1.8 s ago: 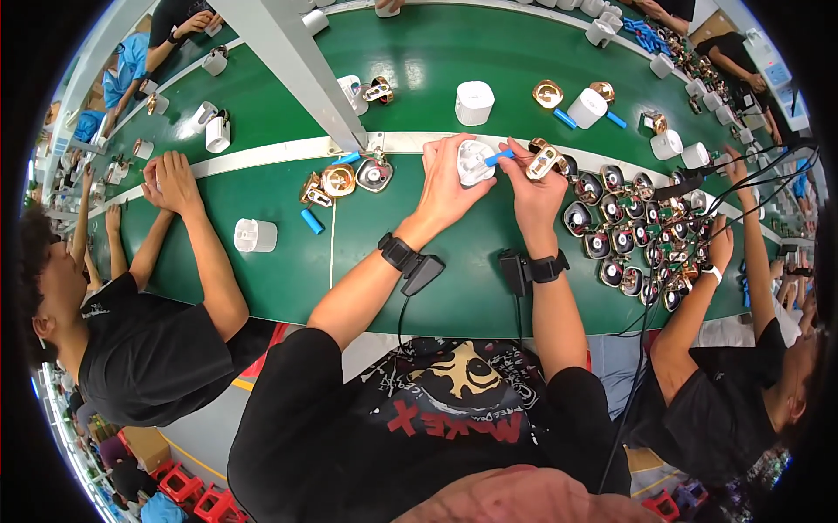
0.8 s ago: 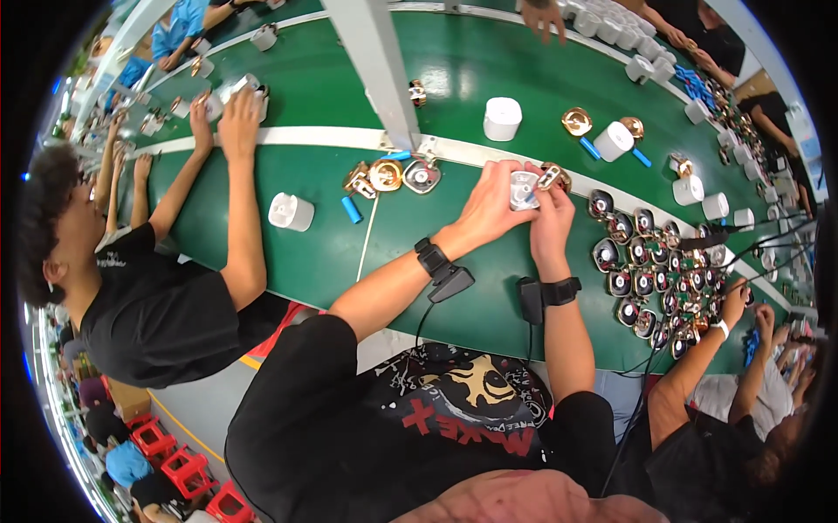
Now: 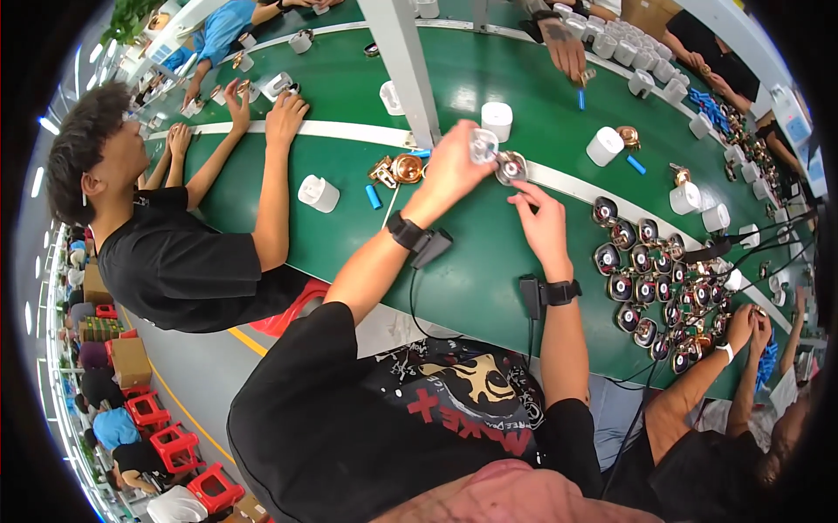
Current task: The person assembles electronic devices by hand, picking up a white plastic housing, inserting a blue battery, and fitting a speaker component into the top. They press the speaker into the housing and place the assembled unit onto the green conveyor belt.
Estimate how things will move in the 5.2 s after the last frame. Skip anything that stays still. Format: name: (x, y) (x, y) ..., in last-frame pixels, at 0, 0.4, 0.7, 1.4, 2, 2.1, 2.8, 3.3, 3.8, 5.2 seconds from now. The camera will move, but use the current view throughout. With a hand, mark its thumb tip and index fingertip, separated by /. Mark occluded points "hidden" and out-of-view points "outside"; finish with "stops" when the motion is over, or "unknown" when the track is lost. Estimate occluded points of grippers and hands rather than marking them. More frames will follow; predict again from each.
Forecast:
white plastic housing: (483, 145) (470, 60) (441, 97) (364, 83) stops
gold speaker with wired blue battery: (511, 167) (491, 81) (474, 88) (375, 80) stops
white plastic housing: (496, 120) (496, 120) (496, 120) (499, 119) (505, 168) (504, 167) (495, 188) (519, 186) (518, 189) (532, 188)
gold speaker with wired blue battery: (628, 137) (628, 137) (628, 137) (628, 137) (628, 137) (628, 137) (628, 137) (628, 137) (546, 110) (617, 185)
left hand: (495, 166)/(481, 130) (476, 79)/(459, 51) (467, 101)/(449, 76) (499, 140)/(516, 120) (516, 187)/(517, 149) (517, 187)/(513, 146) (509, 205)/(512, 170) (533, 209)/(531, 178) (532, 212)/(531, 181) (531, 210)/(530, 161)
right hand: (518, 197)/(518, 183) (499, 207)/(495, 193) (499, 209)/(497, 195) (500, 208)/(498, 197) (520, 200)/(524, 190) (519, 200)/(524, 189) (511, 212)/(518, 186) (548, 185)/(546, 180) (565, 150)/(576, 145) (569, 182)/(576, 165)

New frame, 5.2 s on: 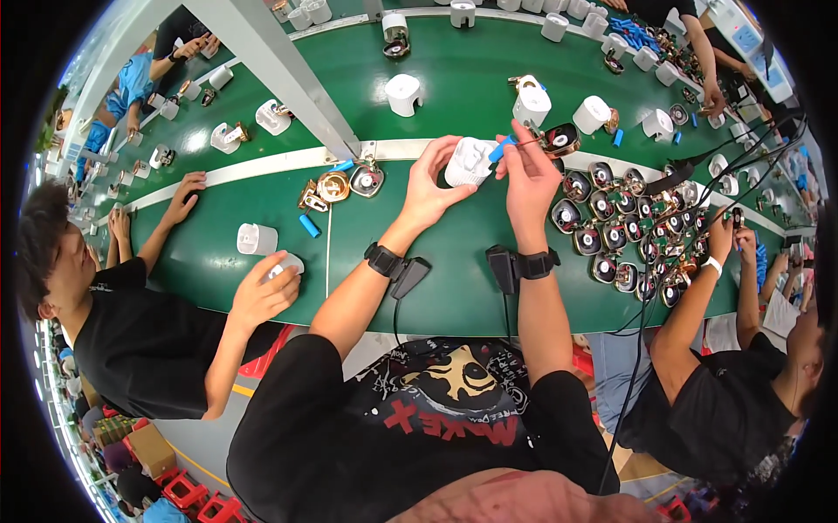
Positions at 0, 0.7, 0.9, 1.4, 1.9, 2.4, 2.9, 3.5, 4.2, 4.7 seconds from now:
white plastic housing: (469, 162) (462, 175) (464, 174) (451, 177) (424, 109) (346, 108) stops
gold speaker with wired blue battery: (557, 140) (508, 135) (498, 133) (474, 143) (432, 90) (402, 91) (356, 95) stops
white plastic housing: (530, 106) (530, 106) (530, 106) (530, 106) (530, 106) (478, 101) (462, 178) (444, 179) stops
gold speaker with wired blue battery: (611, 122) (611, 122) (611, 122) (611, 122) (611, 122) (611, 122) (611, 122) (543, 104) (534, 140) (509, 144)
left hand: (474, 186)/(458, 135) (470, 202)/(476, 153) (472, 197)/(476, 150) (477, 195)/(469, 149) (439, 133)/(420, 92) (479, 108)/(476, 73) (469, 189)/(450, 157) (470, 197)/(460, 158) (466, 194)/(446, 155) (466, 199)/(452, 158)
right hand: (505, 146)/(508, 125) (485, 162)/(480, 148) (482, 161)/(475, 154) (481, 161)/(474, 154) (471, 165)/(470, 154) (470, 159)/(468, 151) (494, 155)/(493, 145) (554, 120)/(561, 117) (505, 155)/(499, 141) (484, 172)/(483, 157)

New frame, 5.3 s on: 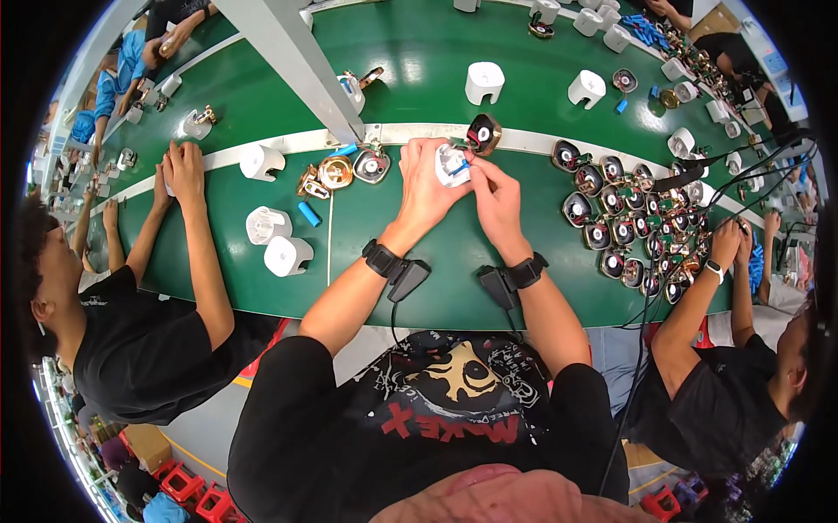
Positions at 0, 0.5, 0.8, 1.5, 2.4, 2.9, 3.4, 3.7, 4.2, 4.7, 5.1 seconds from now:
white plastic housing: (452, 165) (451, 165) (458, 158) (415, 71) (386, 74) stops
gold speaker with wired blue battery: (483, 133) (496, 138) (508, 144) (425, 104) (396, 101) stops
white plastic housing: (484, 82) (484, 82) (484, 82) (484, 82) (375, 273) (390, 207) (467, 155) (468, 162) (468, 163) (466, 167) (467, 170)
gold speaker with wired blue battery: (372, 165) (372, 165) (372, 165) hidden (366, 160) (462, 166) (509, 176) (513, 173) (507, 183) (506, 187) (504, 191)
left hand: (466, 177)/(448, 141) (462, 183)/(445, 145) (461, 178)/(443, 134) (407, 88)/(402, 43) (392, 276)/(363, 243) (401, 218)/(372, 187) (478, 177)/(456, 132) (473, 188)/(470, 145) (478, 194)/(482, 143) (476, 196)/(483, 148) (468, 197)/(487, 153)
right hand: (465, 170)/(464, 154) (457, 176)/(457, 148) (461, 170)/(461, 144) (461, 176)/(459, 167) (367, 153)/(369, 137) (453, 153)/(454, 156) (503, 150)/(508, 150) (505, 150)/(504, 146) (495, 158)/(496, 151) (491, 159)/(489, 155) (487, 160)/(485, 156)

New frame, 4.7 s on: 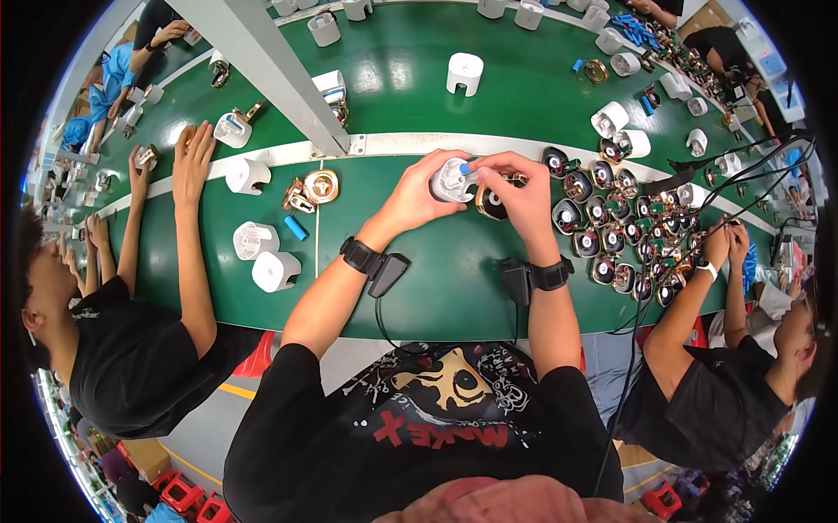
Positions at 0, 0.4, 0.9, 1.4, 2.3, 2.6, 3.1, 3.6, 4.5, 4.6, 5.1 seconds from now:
white plastic housing: (452, 180) (454, 183) (454, 183) (456, 193) (447, 189) (442, 181) (453, 75) stops
gold speaker with wired blue battery: (494, 199) (494, 203) (487, 204) (499, 212) (482, 209) (481, 199) (471, 93) stops
white plastic housing: (463, 73) (463, 73) (463, 73) (463, 73) (463, 73) (463, 73) (383, 65) (393, 105) (426, 135) (444, 141) (475, 164)
gold speaker with wired blue battery: (594, 71) (594, 71) (594, 71) (594, 71) (594, 71) (594, 71) (594, 71) (538, 40) (535, 77) (562, 140) (565, 142)
left hand: (463, 208)/(470, 159) (455, 210)/(475, 164) (456, 210)/(476, 165) (461, 215)/(477, 168) (463, 216)/(479, 164) (463, 207)/(471, 157) (414, 97)/(419, 54) (404, 124)/(367, 106) (441, 155)/(418, 113) (453, 163)/(436, 119) (476, 185)/(461, 138)
right hand: (478, 170)/(476, 167) (474, 172)/(472, 167) (471, 174)/(469, 170) (484, 180)/(495, 169) (472, 180)/(472, 180) (465, 170)/(463, 168) (480, 154)/(482, 149) (531, 38)/(530, 36) (533, 107)/(519, 94) (528, 132)/(516, 115) (520, 140)/(510, 120)

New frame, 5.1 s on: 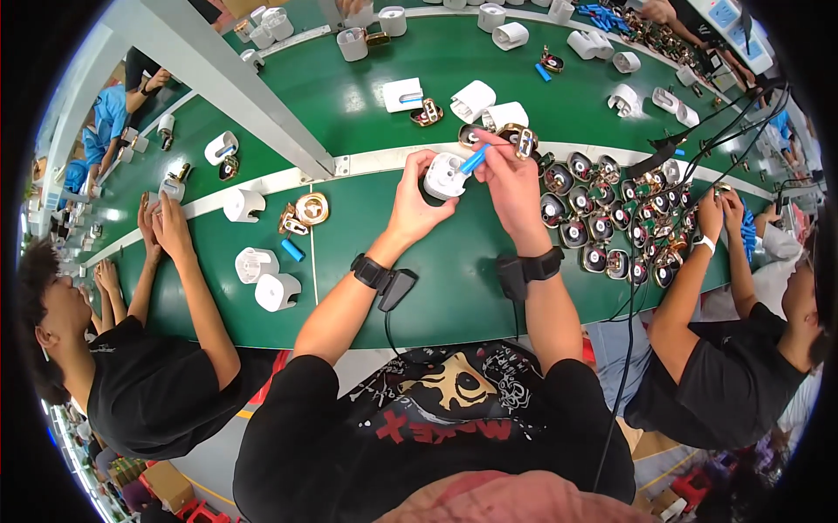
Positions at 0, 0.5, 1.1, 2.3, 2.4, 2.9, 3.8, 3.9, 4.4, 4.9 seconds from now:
white plastic housing: (445, 177) (440, 175) (433, 179) (354, 141) (353, 143) (460, 111) (328, 133) stops
gold speaker with wired blue battery: (517, 141) (497, 157) (471, 159) (376, 119) (377, 121) (493, 117) (349, 133) stops
white plastic housing: (473, 101) (473, 101) (473, 101) (460, 180) (458, 187) (443, 196) (441, 204) (443, 208) (445, 199) (421, 195)
white plastic housing: (507, 116) (507, 116) (507, 116) (507, 116) (507, 116) (507, 116) (507, 116) (507, 116) (427, 112) (368, 114)
black and gold speaker: (471, 136) (471, 136) (471, 136) (471, 136) (471, 136) (471, 136) (495, 154) (509, 170) (516, 176) (516, 176)
left hand: (456, 197)/(436, 155) (458, 205)/(449, 160) (458, 211)/(442, 166) (386, 145)/(347, 127) (386, 145)/(347, 126) (468, 127)/(450, 87) (484, 182)/(499, 138) (498, 191)/(518, 150) (369, 105)/(373, 79) (392, 127)/(359, 95)
right hand: (489, 147)/(478, 131) (474, 164)/(466, 148) (460, 174)/(453, 154) (458, 195)/(467, 154) (457, 200)/(467, 158) (443, 216)/(448, 172) (443, 219)/(447, 175) (443, 219)/(448, 175) (446, 217)/(451, 172) (429, 218)/(437, 172)

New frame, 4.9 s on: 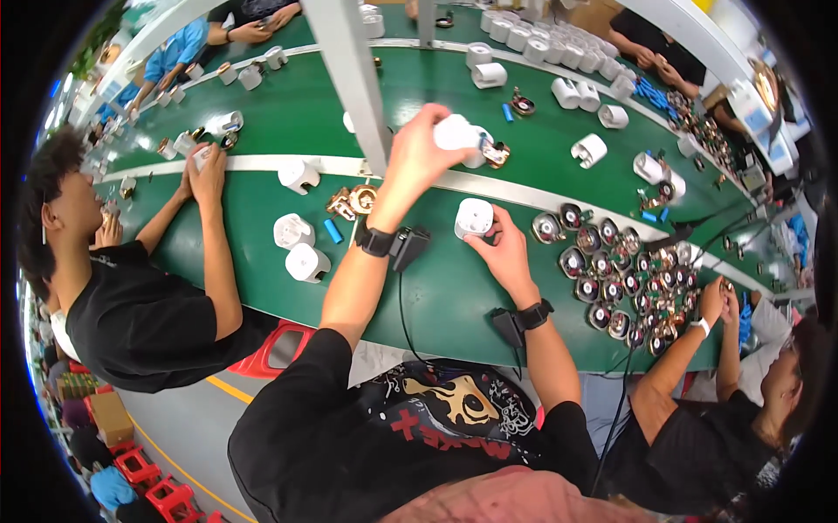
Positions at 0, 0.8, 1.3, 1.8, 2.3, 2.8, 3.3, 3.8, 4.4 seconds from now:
white plastic housing: (474, 218) (519, 206) (504, 192) (495, 206) (494, 216) (482, 223) (492, 219) (486, 182) (453, 134)
white plastic housing: (454, 133) (397, 192) stops
gold speaker with wired blue battery: (522, 105) (511, 100) (516, 142) (540, 183) (539, 175) (488, 219) (496, 183) (499, 157) (452, 113)
white plastic housing: (589, 150) (589, 150) (589, 150) (589, 150) (589, 150) (589, 150) (589, 150) (589, 150) (511, 123)
left hand: (465, 152)/(445, 115) (521, 240)/(534, 189) (497, 213)/(510, 168) (492, 229)/(502, 188) (483, 236)/(500, 197) (484, 241)/(507, 203) (490, 244)/(502, 198) (489, 202)/(484, 166) (483, 172)/(456, 134)
right hand: (467, 244)/(486, 205) (495, 113)/(508, 107) (544, 146)/(529, 137) (539, 191)/(527, 182) (518, 198)/(519, 181) (506, 209)/(506, 194) (496, 205)/(496, 200) (513, 195)/(515, 187) (513, 143)/(512, 115)

